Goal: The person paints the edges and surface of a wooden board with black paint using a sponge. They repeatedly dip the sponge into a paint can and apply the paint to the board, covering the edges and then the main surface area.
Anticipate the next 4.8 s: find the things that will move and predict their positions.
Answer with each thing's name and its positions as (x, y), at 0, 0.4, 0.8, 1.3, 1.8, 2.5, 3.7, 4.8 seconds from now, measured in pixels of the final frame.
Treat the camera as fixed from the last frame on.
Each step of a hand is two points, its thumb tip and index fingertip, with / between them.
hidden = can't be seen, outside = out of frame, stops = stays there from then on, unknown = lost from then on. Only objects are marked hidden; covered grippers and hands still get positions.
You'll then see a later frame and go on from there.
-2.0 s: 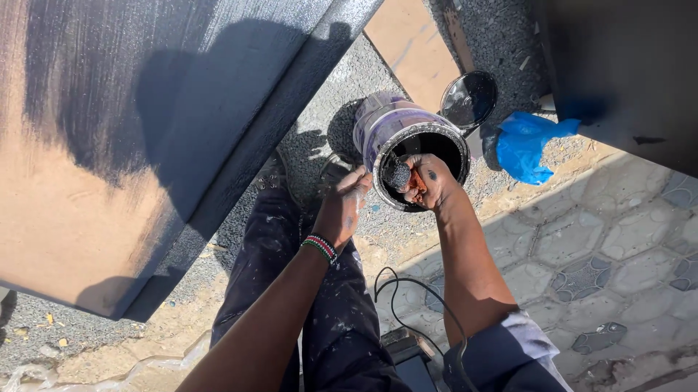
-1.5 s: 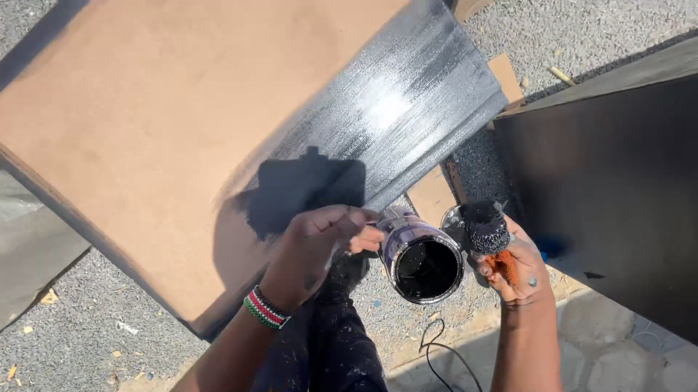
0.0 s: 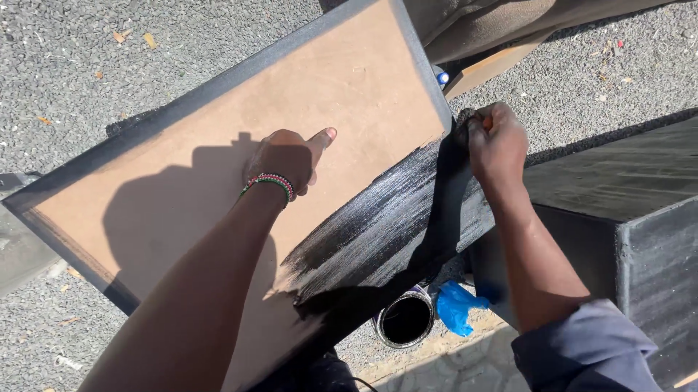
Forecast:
orange sponge soaked in black paint: (470, 125) (373, 179) (312, 228) (493, 90) (277, 290) (400, 315) (391, 321) (402, 163)
left hand: (329, 127)/(309, 175) (327, 110)/(315, 181) (331, 106)/(320, 180) (325, 103)/(309, 167) (320, 116)/(299, 176) (400, 316)/(399, 321) (384, 311)/(376, 303) (268, 117)/(263, 98)
right hand: (463, 131)/(471, 133) (387, 187)/(386, 185) (341, 213)/(347, 207) (491, 96)/(495, 92) (280, 291)/(286, 284) (398, 320)/(402, 317) (395, 321)/(388, 317) (405, 161)/(408, 161)

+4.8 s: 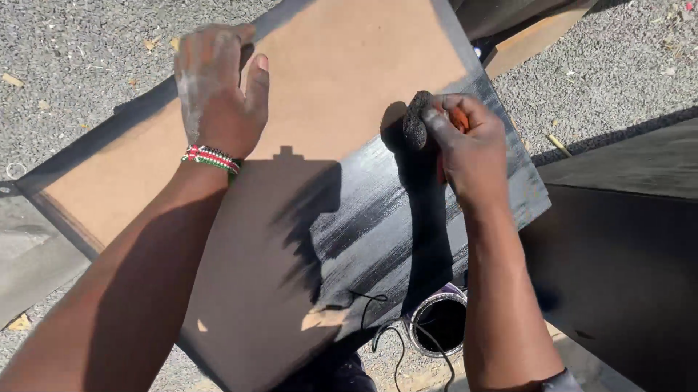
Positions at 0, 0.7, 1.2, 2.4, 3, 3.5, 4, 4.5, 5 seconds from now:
orange sponge soaked in black paint: (428, 121) (493, 45) (430, 80) (432, 26) (255, 242) (462, 332) (426, 306) (426, 321) (433, 328)
left hand: (264, 59)/(260, 40) (295, 75)/(291, 56) (285, 67)/(290, 51) (266, 67)/(282, 29) (231, 16)/(281, 41) (486, 318)/(493, 312) (420, 313)/(416, 303) (414, 308)/(411, 308) (417, 309)/(412, 312)
right hand: (431, 118)/(435, 117) (483, 55)/(489, 52) (428, 92)/(430, 87) (428, 45)/(433, 42) (260, 234)/(268, 234) (458, 330)/(459, 327) (428, 309)/(428, 306) (429, 316)/(425, 319) (430, 322)/(433, 327)

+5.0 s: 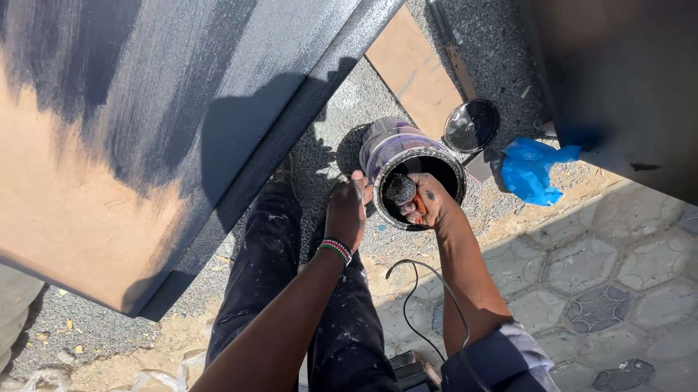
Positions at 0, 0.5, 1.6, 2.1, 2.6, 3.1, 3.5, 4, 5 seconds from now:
orange sponge soaked in black paint: (406, 194) (494, 149) outside outside outside outside outside hidden outside
left hand: (363, 170)/(371, 178) (267, 168)/(329, 159) unknown
right hand: (400, 188)/(405, 192) (501, 142)/(475, 108) outside outside outside outside unknown

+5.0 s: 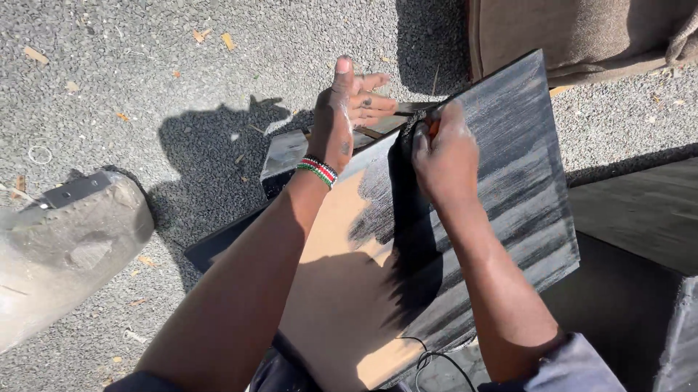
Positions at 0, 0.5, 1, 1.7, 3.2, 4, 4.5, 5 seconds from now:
orange sponge soaked in black paint: (422, 128) (350, 295) (492, 376) (436, 307) (472, 373) (417, 375) (467, 335) (481, 309)
left hand: (337, 63)/(389, 76) (414, 247)/(421, 223) outside/(483, 391) (435, 360)/(426, 349) outside (350, 367)/(295, 348) (357, 369)/(319, 358) (357, 360)/(304, 346)
right hand: (427, 128)/(438, 124) (340, 308)/(348, 282) (492, 372)/(491, 371) (437, 311)/(435, 305) (473, 371)/(462, 346) (410, 381)/(413, 380) (459, 340)/(461, 340) (473, 320)/(478, 316)

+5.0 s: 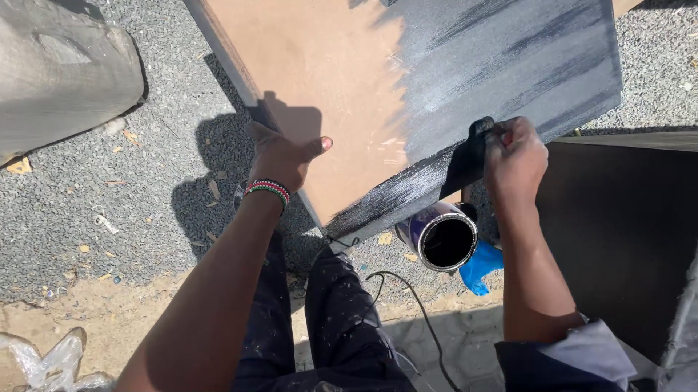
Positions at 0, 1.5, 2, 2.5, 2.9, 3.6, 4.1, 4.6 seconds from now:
orange sponge soaked in black paint: (489, 133) (266, 250) (448, 249) (437, 231) (434, 247) (459, 249) (388, 149) (323, 171)
left hand: (334, 144)/(276, 138) (328, 150)/(275, 141) (426, 269)/(423, 262) (413, 244)/(409, 235) (414, 244)/(411, 233) (439, 250)/(437, 237) (288, 73)/(183, 37) (318, 96)/(203, 44)
right hand: (477, 149)/(484, 144) (277, 240)/(277, 241) (452, 248)/(450, 248) (435, 234)/(434, 230) (430, 249)/(427, 239) (465, 241)/(457, 247) (383, 147)/(389, 145) (333, 175)/(333, 169)

